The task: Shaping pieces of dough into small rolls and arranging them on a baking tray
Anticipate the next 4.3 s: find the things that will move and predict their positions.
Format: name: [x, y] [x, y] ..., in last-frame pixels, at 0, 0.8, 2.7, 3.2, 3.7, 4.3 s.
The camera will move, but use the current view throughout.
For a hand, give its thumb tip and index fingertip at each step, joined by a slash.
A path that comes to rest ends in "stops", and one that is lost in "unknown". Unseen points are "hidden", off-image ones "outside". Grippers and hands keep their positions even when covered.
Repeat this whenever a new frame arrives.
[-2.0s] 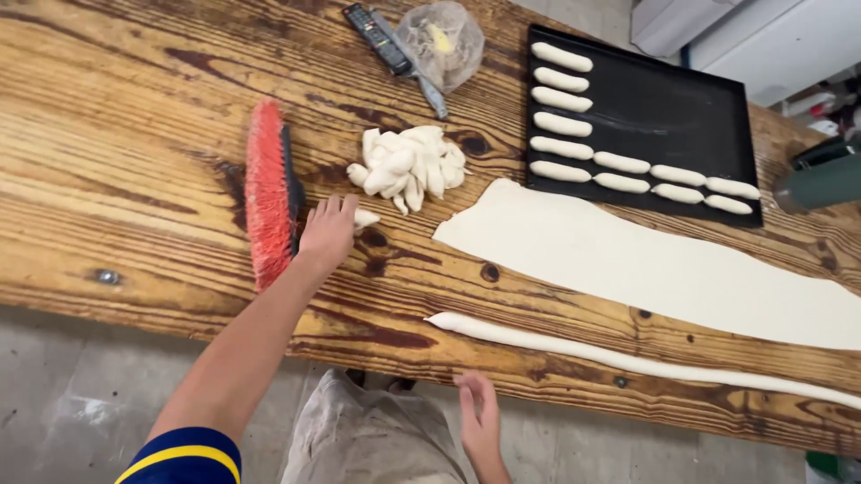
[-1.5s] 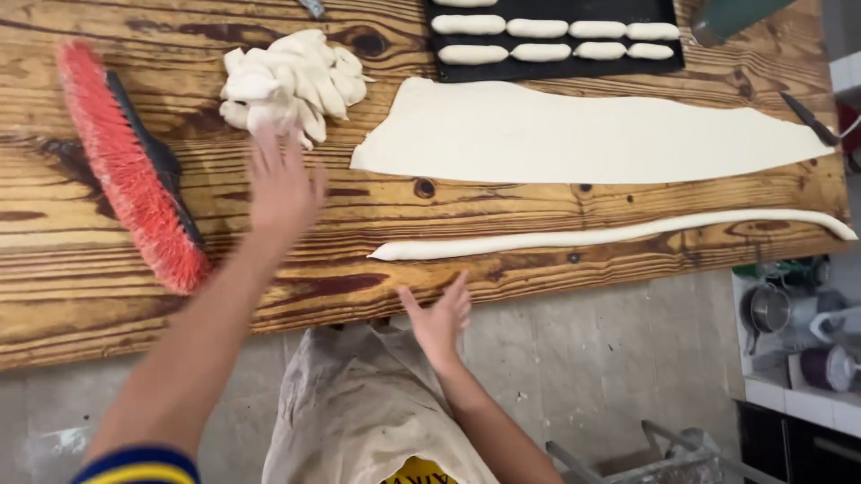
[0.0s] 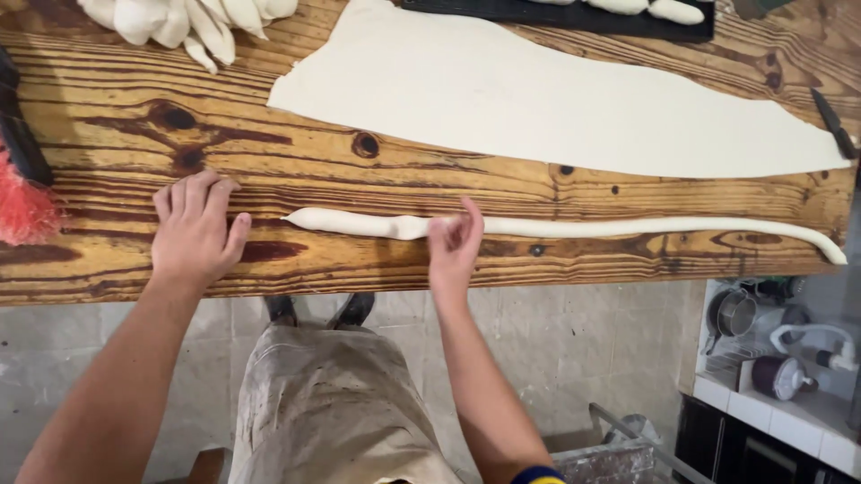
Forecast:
long dough rope: [572, 229] [558, 237] [507, 226] [507, 226] [568, 232] [552, 239]
right hand: [435, 220]/[462, 197] [539, 194]/[522, 173] [558, 238]/[619, 232] [621, 235]/[651, 230] [679, 208]/[663, 195] [514, 175]/[496, 153]

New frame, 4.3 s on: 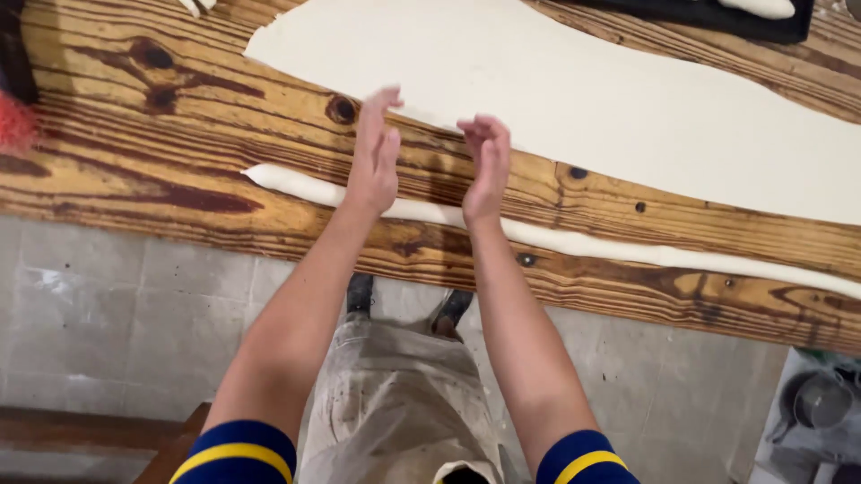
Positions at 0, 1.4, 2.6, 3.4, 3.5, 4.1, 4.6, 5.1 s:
long dough rope: [565, 242] [577, 243] [574, 233] [584, 240] [590, 236] [737, 261] [700, 254] [700, 254]
curved dough roll: hidden hidden hidden hidden hidden [400, 209] [368, 208] [368, 208]
left hand: [386, 133]/[400, 106] [411, 187]/[421, 147] [388, 218]/[406, 186] [407, 140]/[422, 118] [413, 162]/[429, 137] [383, 226]/[388, 199] [427, 278]/[436, 253] [555, 289]/[571, 264]
right hand: [498, 140]/[484, 114] [466, 196]/[459, 161] [458, 218]/[461, 178] [470, 139]/[470, 106] [475, 158]/[468, 126] [448, 169]/[453, 139] [496, 243]/[590, 267] [664, 315]/[665, 296]

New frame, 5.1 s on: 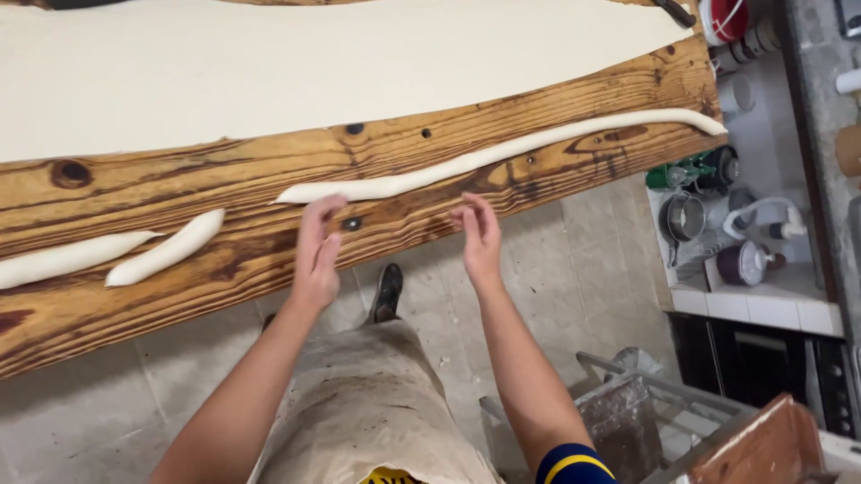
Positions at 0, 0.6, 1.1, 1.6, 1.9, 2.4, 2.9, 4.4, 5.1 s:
long dough rope: [504, 149] [504, 149] [504, 149] [510, 150] [512, 155] [526, 154] [519, 150] [536, 139] [546, 126]
left hand: [338, 230]/[346, 203] [385, 209]/[388, 194] [375, 249]/[383, 235] [427, 120]/[433, 101] [427, 139]/[430, 125] [443, 145]/[427, 117] [436, 160]/[429, 142] [427, 116]/[418, 93] [432, 129]/[414, 107]
right hand: [467, 209]/[461, 194] [440, 200]/[493, 162] [431, 189]/[488, 162] [484, 95]/[464, 85] [477, 115]/[456, 108] [476, 128]/[457, 109] [486, 145]/[465, 132] [462, 112]/[453, 84] [467, 116]/[447, 96]

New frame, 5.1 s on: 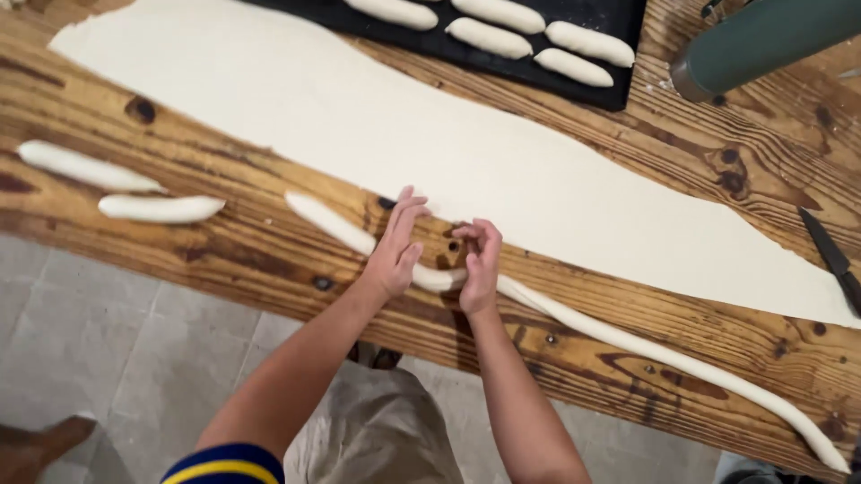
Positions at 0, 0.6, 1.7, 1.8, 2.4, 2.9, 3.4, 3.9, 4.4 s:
long dough rope: [572, 319] [557, 325] [649, 364] [654, 365] [669, 368] [669, 368] [686, 373] [663, 367] [661, 361]
plump dough roll: hidden hidden [435, 282] [434, 284] [400, 283] [383, 288] [389, 298] stops
left hand: [421, 251]/[429, 217] [419, 250]/[428, 224] [409, 317]/[418, 273] [410, 310]/[421, 272] [377, 310]/[389, 278] [430, 344]/[443, 312] [481, 337]/[487, 309] [479, 337]/[482, 309] [480, 336]/[478, 305]
right hand: [473, 259]/[475, 227] [460, 251]/[464, 226] [465, 259]/[483, 236] [467, 273]/[481, 251] [449, 303]/[488, 286] [510, 324]/[575, 340] [611, 303]/[620, 282] [578, 354]/[654, 372] [704, 339]/[708, 319]

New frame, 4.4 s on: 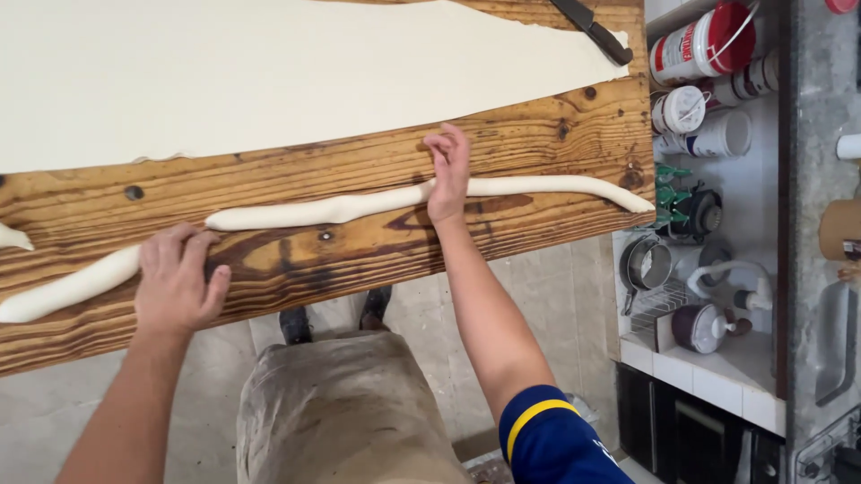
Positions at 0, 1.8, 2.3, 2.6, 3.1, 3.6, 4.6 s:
long dough rope: [428, 192] [429, 185] [429, 185] [441, 181] [461, 184] [454, 186] [469, 200]
right hand: [440, 149]/[440, 125] [552, 192]/[617, 196] [555, 181]/[619, 186] [640, 138]/[637, 122] [630, 135]/[631, 135] [434, 124]/[415, 106] [439, 191]/[414, 167]

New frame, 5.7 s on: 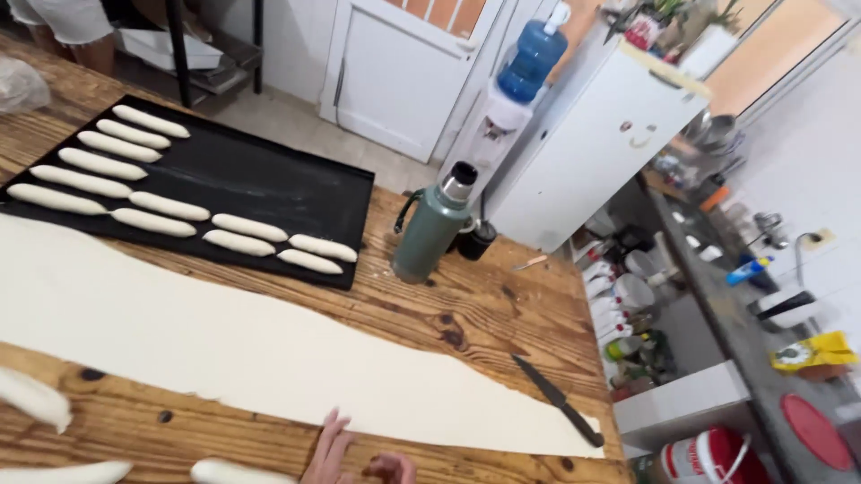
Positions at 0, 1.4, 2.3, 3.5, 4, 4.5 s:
long dough rope: [245, 475] outside outside outside outside outside
left hand: [352, 462]/[355, 438] [356, 468]/[365, 444] outside outside outside/[571, 475] [574, 472]/[571, 462]
right hand: [397, 468]/[385, 457] [410, 474]/[414, 451] [400, 439]/[401, 428] outside outside outside/[602, 476]

